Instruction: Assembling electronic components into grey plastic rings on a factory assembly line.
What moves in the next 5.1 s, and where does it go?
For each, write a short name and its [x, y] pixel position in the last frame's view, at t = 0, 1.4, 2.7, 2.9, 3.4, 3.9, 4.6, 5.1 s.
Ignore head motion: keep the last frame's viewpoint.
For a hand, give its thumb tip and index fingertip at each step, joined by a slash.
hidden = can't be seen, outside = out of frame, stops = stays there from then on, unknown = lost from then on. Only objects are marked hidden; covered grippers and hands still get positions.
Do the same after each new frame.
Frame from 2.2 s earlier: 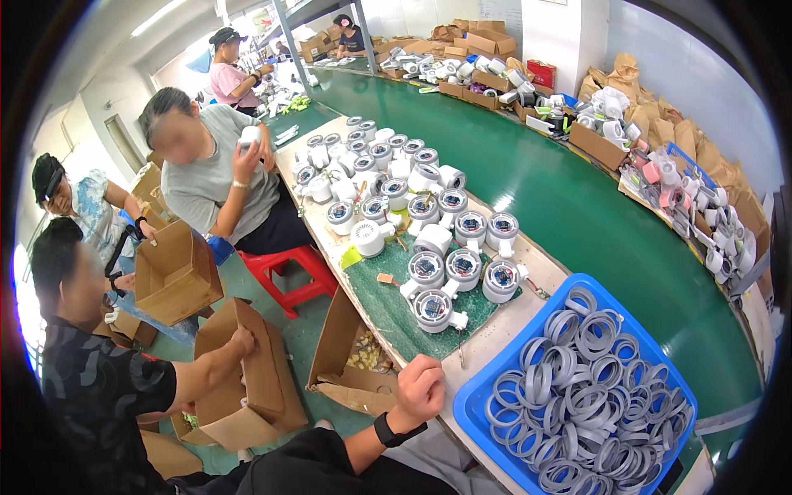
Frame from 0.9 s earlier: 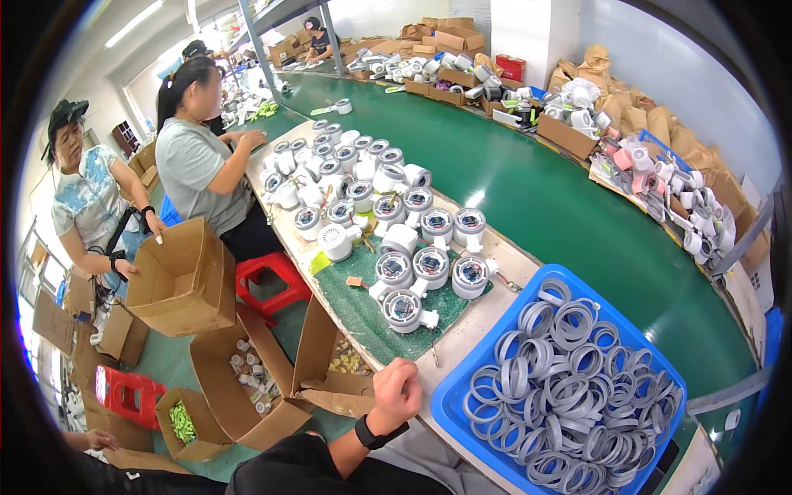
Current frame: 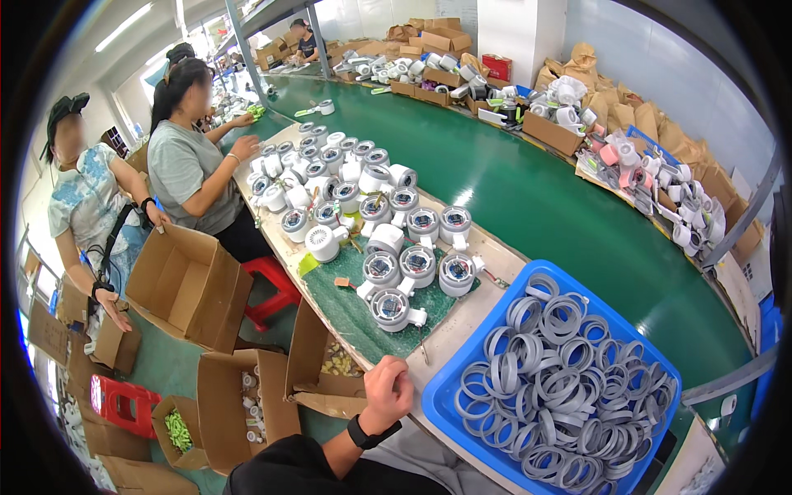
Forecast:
left hand: [404, 374]/[405, 369] [405, 377]/[407, 370] [406, 377]/[408, 371] [406, 378]/[408, 372] [405, 375]/[407, 369] [411, 378]/[416, 369] [329, 300]/[309, 276] [330, 300]/[311, 276]

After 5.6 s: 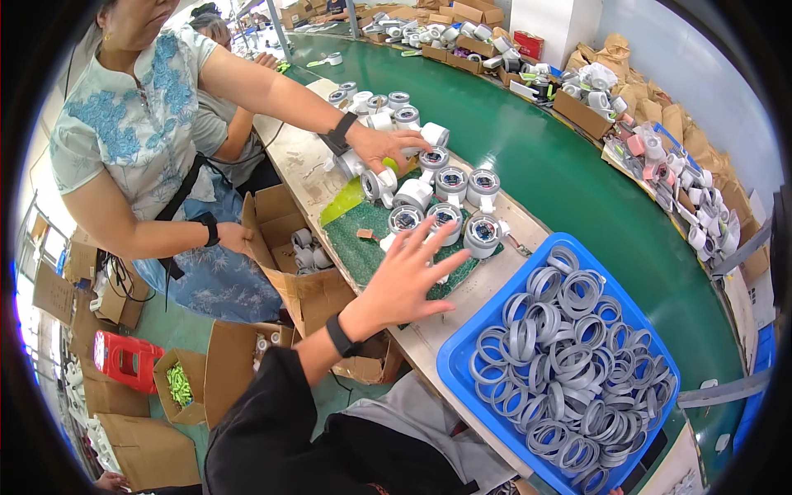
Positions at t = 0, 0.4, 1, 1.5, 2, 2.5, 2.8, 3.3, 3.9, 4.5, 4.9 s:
white fan housing with grey ring: [407, 264] [403, 264] [343, 232] hidden hidden hidden hidden hidden hidden hidden hidden
white fan housing with grey ring: [406, 223] [380, 220] [327, 202] hidden hidden hidden hidden hidden hidden hidden hidden
white fan housing with grey ring: [444, 223] [420, 222] [382, 215] [382, 215] [337, 187] [297, 238] hidden hidden hidden hidden hidden
white fan housing with grey ring: [413, 194] [413, 194] [413, 194] [413, 194] [323, 171] [287, 209] hidden hidden hidden hidden hidden
left hand: [450, 296]/[461, 248] [417, 278]/[409, 258] [360, 243]/[354, 228] [352, 230]/[347, 197] [358, 217]/[364, 199] [299, 250]/[291, 233] [322, 229]/[311, 203] [402, 242]/[395, 218] [383, 243]/[378, 220] [423, 247]/[413, 224] [387, 244]/[387, 219]

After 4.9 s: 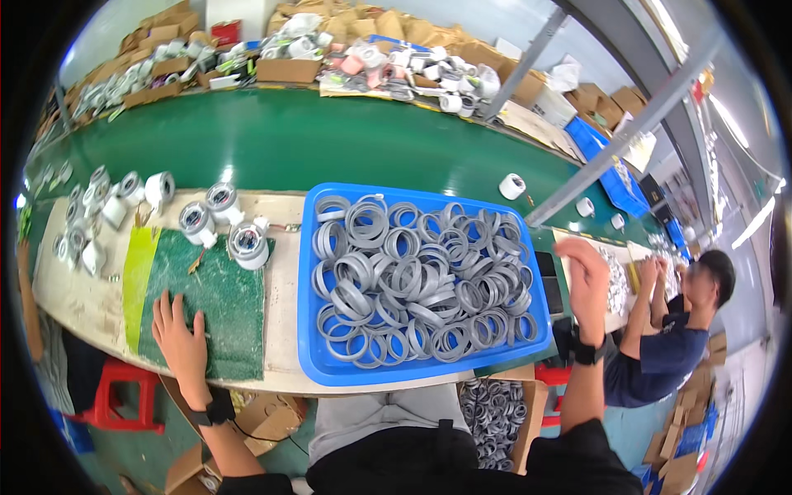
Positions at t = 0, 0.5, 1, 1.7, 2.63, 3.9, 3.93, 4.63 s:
grey plastic ring: hidden [459, 222] [530, 171] [504, 286] [521, 366] [482, 383] [486, 392] [459, 408]
white fan housing with circuit board: [512, 187] [512, 187] [512, 187] [459, 291] [445, 372] [458, 383] [467, 391] [446, 409]
left hand: [194, 318]/[176, 296] [197, 322]/[180, 301] [189, 320]/[174, 299] [440, 375]/[409, 308] [453, 408]/[415, 335] [438, 387]/[440, 348] [446, 394]/[450, 354] [444, 363]/[454, 351]
right hand: [568, 259]/[560, 253] [464, 241]/[458, 234] [532, 188]/[524, 158] [484, 325]/[472, 270] [468, 420]/[500, 352] [457, 374]/[446, 331] [457, 373]/[440, 335] [429, 424]/[444, 388]

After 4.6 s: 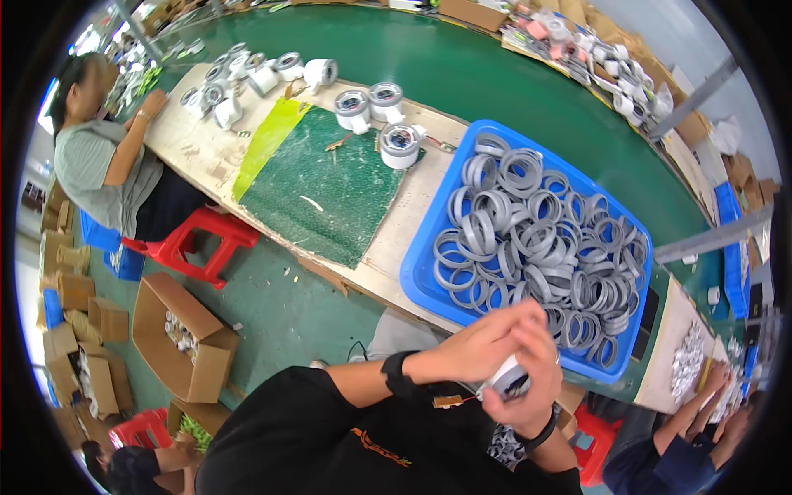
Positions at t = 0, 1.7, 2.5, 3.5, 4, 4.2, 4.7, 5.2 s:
grey plastic ring: [517, 381] [521, 92] stops
white fan housing with circuit board: [505, 376] [519, 96] stops
grey plastic ring: hidden hidden hidden [635, 303] [632, 262] [629, 243] [618, 193] [638, 341]
white fan housing with circuit board: [689, 257] [689, 257] [689, 257] [689, 257] [689, 257] [667, 239] [585, 187] [519, 326]
left hand: [526, 333]/[540, 328] [353, 243]/[352, 240] [355, 243]/[352, 240] [347, 242]/[350, 242] [354, 242]/[356, 242] [353, 249]/[353, 248] [424, 296]/[416, 261] [548, 377]/[541, 284]
right hand: [479, 385]/[515, 355] [617, 336]/[643, 318] [613, 355]/[643, 341] [623, 319]/[645, 282] [674, 203]/[675, 205] [664, 218]/[663, 222] [604, 213]/[613, 171] [602, 386]/[644, 305]

